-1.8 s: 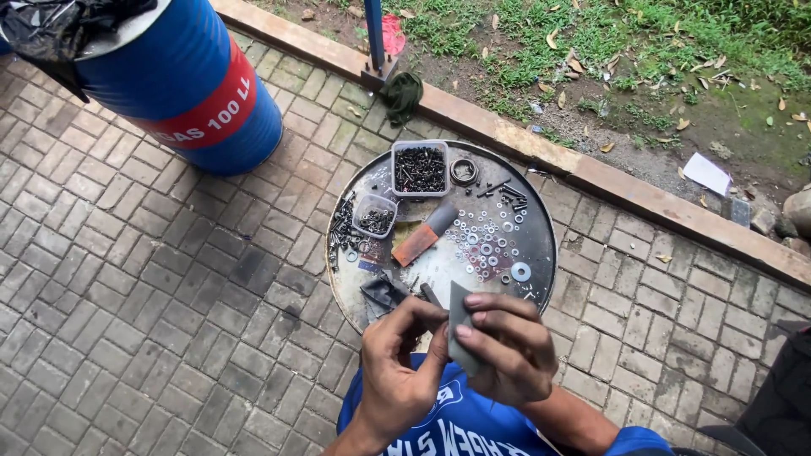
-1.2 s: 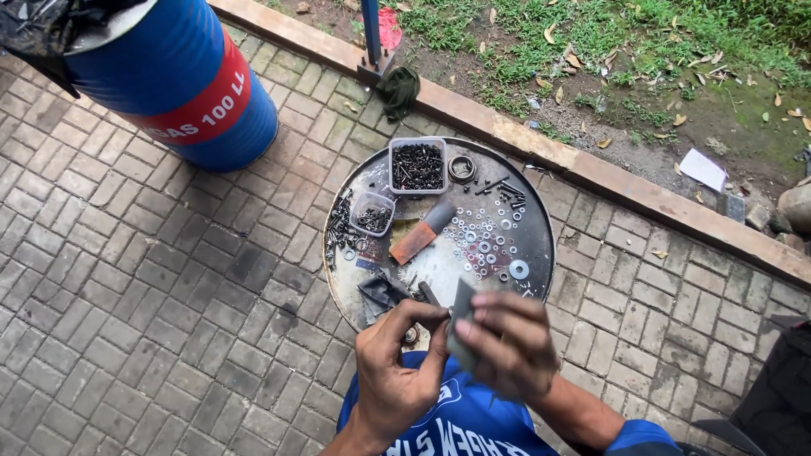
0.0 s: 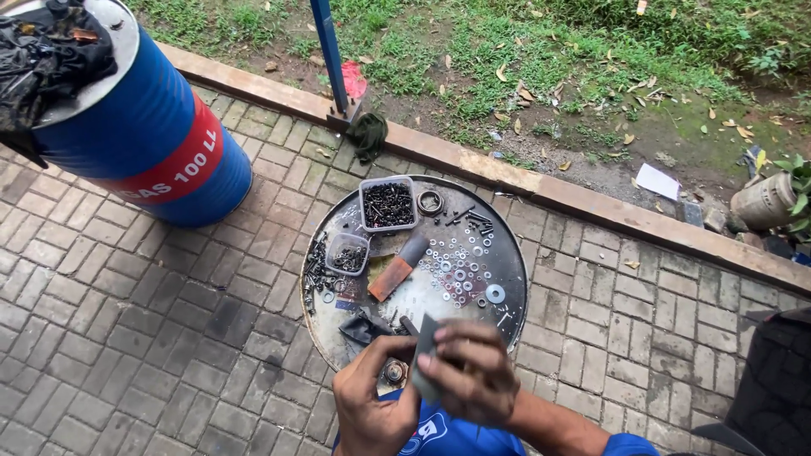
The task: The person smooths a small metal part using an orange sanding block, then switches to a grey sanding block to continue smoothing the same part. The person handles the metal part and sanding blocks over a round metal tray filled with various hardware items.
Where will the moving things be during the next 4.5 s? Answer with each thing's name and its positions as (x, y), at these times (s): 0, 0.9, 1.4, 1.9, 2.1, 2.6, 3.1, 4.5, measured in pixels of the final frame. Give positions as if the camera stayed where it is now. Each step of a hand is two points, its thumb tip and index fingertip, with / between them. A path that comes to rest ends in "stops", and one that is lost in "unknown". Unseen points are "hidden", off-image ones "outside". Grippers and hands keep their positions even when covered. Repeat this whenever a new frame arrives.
grey sanding block: (426, 356) (444, 372) (433, 396) (438, 390) (463, 316) (453, 354) (438, 375) (439, 383)
small metal part: (416, 346) (430, 353) (422, 358) (427, 361) (434, 370) (420, 360) (421, 361) (423, 371)
left hand: (418, 358)/(417, 349) (427, 364)/(426, 360) (420, 367)/(429, 366) (422, 367)/(436, 367) (425, 367)/(431, 368) (412, 363)/(419, 358) (414, 357)/(423, 355) (413, 367)/(424, 368)
right hand: (421, 378)/(423, 360) (439, 383)/(443, 369) (435, 420)/(431, 404) (443, 412)/(434, 397) (467, 325)/(459, 311) (444, 357)/(443, 345) (432, 396)/(434, 362) (432, 399)/(435, 374)

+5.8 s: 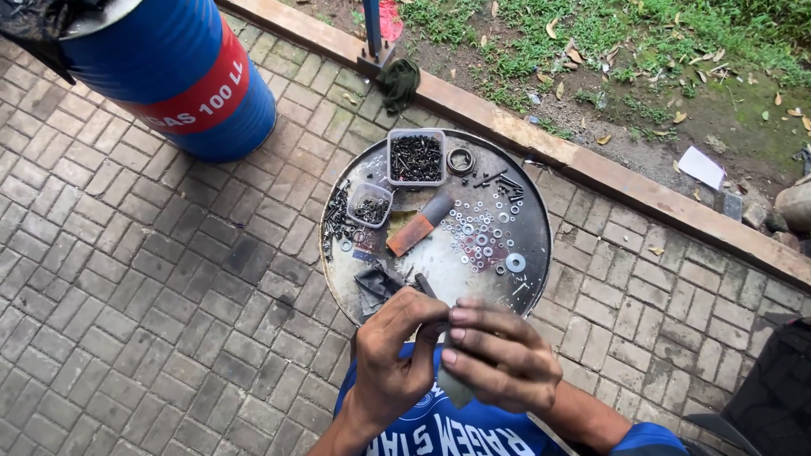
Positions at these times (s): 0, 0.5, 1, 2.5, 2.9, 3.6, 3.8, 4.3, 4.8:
grey sanding block: (454, 372) (464, 315) (454, 328) (461, 322) (452, 352) (465, 325) (462, 323) (465, 328) (463, 335)
left hand: (431, 314)/(447, 321) (434, 310)/(446, 318) (428, 316)/(440, 319) (433, 314)/(440, 319) (425, 314)/(441, 319) (435, 317)/(446, 322) (434, 317)/(445, 322) (438, 324)/(440, 326) (433, 329)/(444, 344)
right hand: (454, 371)/(447, 358) (454, 328)/(462, 305) (448, 347)/(453, 323) (452, 334)/(456, 315) (446, 366)/(449, 344) (455, 349)/(460, 325) (456, 352)/(456, 320) (456, 351)/(461, 324) (461, 339)/(461, 335)

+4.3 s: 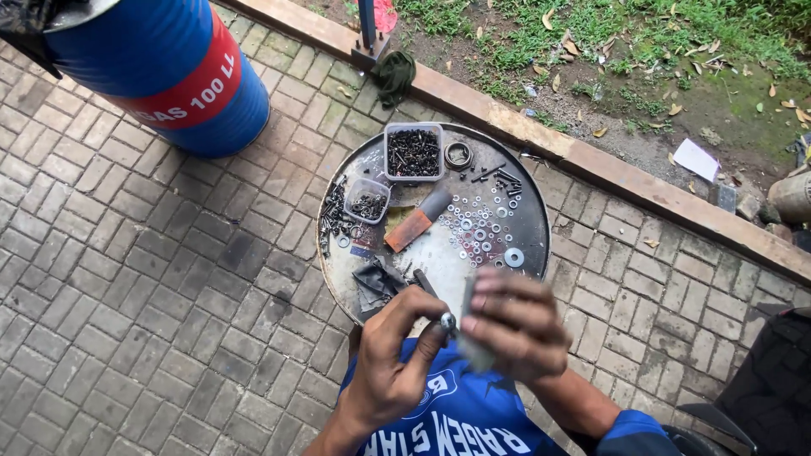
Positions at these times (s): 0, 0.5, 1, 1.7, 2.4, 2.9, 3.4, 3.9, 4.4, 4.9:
left hand: (442, 323)/(444, 324) (438, 328)/(448, 343) (446, 329)/(457, 337) (445, 329)/(453, 339) (444, 328)/(456, 340) (453, 323)/(458, 332) (450, 319)/(447, 326) (445, 321)/(449, 328) (443, 327)/(450, 336) (444, 321)/(453, 334)
right hand: (461, 350)/(466, 322) (465, 337)/(466, 333) (467, 335)/(464, 329) (462, 347)/(466, 332) (469, 339)/(466, 328) (477, 342)/(472, 321) (460, 341)/(469, 310) (449, 342)/(466, 316) (452, 349)/(464, 318) (444, 345)/(464, 320)

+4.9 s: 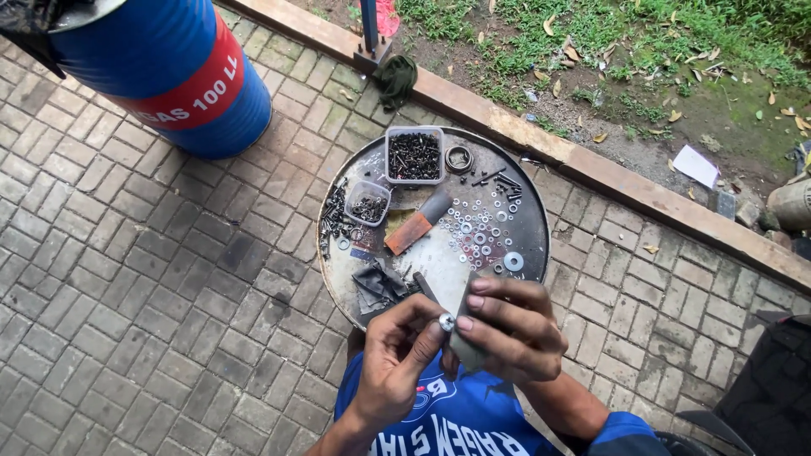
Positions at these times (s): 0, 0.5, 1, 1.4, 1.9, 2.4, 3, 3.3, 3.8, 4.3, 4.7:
grey sanding block: (466, 326) (467, 321) (463, 328) (447, 371) (442, 367) (447, 368) (473, 347) (464, 338) (458, 340) (459, 331) (462, 341)
left hand: (444, 325)/(452, 338) (440, 324)/(445, 334) (446, 326)/(444, 332) (439, 323)/(443, 328) (435, 323)/(441, 328) (437, 329)/(439, 328) (442, 328)/(439, 329) (441, 332)/(439, 333) (445, 327)/(442, 325) (445, 318)/(444, 324) (451, 315)/(456, 316)
right hand: (444, 349)/(463, 324) (458, 338)/(465, 317) (458, 345)/(461, 323) (452, 388)/(444, 373) (445, 386)/(439, 369) (438, 385)/(443, 369) (462, 369)/(473, 345) (452, 350)/(457, 331) (450, 350)/(459, 335) (452, 344)/(458, 329) (462, 357)/(460, 342)

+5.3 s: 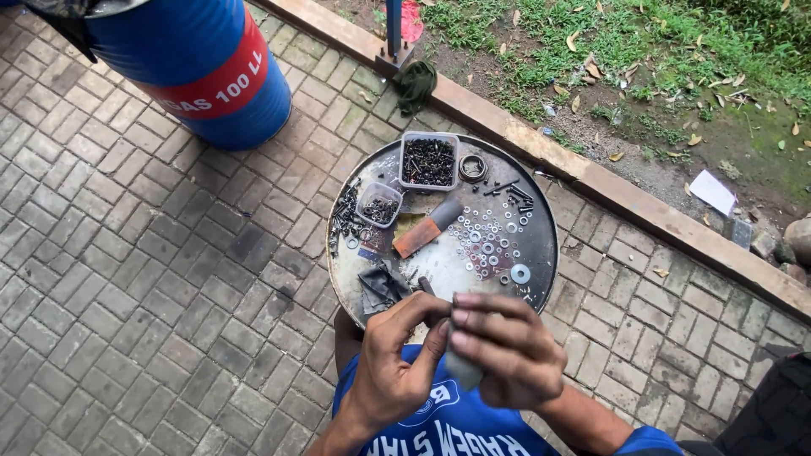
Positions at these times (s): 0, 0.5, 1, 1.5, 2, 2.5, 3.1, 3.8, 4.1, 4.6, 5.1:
grey sanding block: (460, 358) (456, 355) (456, 350) (460, 341) (467, 333) (471, 313) (461, 336) (458, 315) (506, 267) (489, 278) (485, 297)
small metal part: (449, 318) (449, 322) (449, 322) (449, 322) (452, 321) (453, 316) (447, 312) (444, 308) (450, 313) (447, 309) (450, 301)
left hand: (448, 322)/(452, 325) (441, 322)/(453, 326) (442, 323)/(454, 326) (446, 320)/(451, 327) (442, 316)/(453, 322) (442, 313)/(457, 318) (440, 307)/(448, 314) (431, 310)/(444, 309) (447, 316)/(446, 316) (449, 312)/(449, 307) (451, 310)/(443, 310)
right hand: (482, 366)/(455, 338) (467, 366)/(453, 339) (456, 368)/(453, 340) (452, 361)/(454, 335) (478, 347)/(460, 327) (471, 330)/(465, 307) (457, 360)/(453, 333) (467, 327)/(452, 311) (499, 263)/(499, 257) (502, 286)/(486, 268) (478, 295)/(475, 287)

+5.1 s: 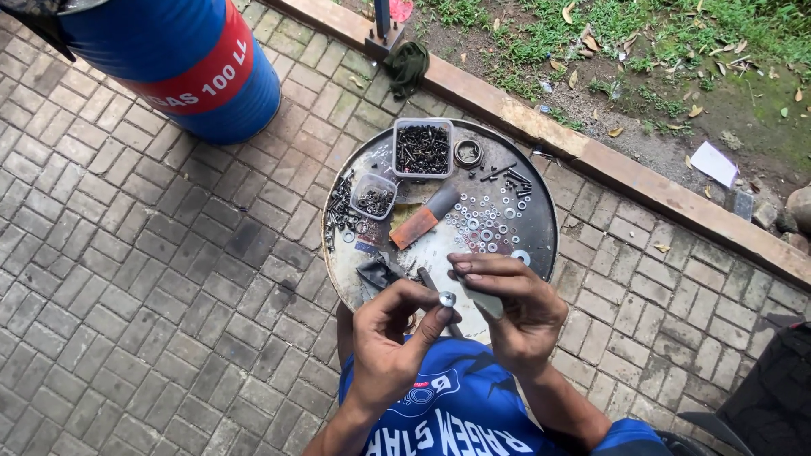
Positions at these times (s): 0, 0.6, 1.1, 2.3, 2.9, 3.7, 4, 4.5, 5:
grey sanding block: (483, 295) (460, 308) (458, 307) (444, 353) (483, 286) (455, 300) (458, 305) (429, 361) (427, 378)
small metal part: (447, 299) (441, 303) (440, 305) (445, 303) (452, 310) (427, 306) (416, 321) (419, 335) (418, 333)
left hand: (448, 309)/(440, 308) (442, 310)/(433, 315) (442, 311)/(435, 317) (444, 316)/(443, 314) (451, 316)/(450, 326) (431, 313)/(424, 307) (410, 322)/(412, 314) (415, 341)/(413, 333) (418, 341)/(417, 335)
right hand: (475, 293)/(471, 285) (455, 317)/(456, 304) (459, 327)/(455, 305) (464, 362)/(443, 344) (491, 297)/(475, 272) (444, 307)/(443, 288) (456, 310)/(450, 302) (442, 381)/(434, 362) (442, 399)/(433, 376)

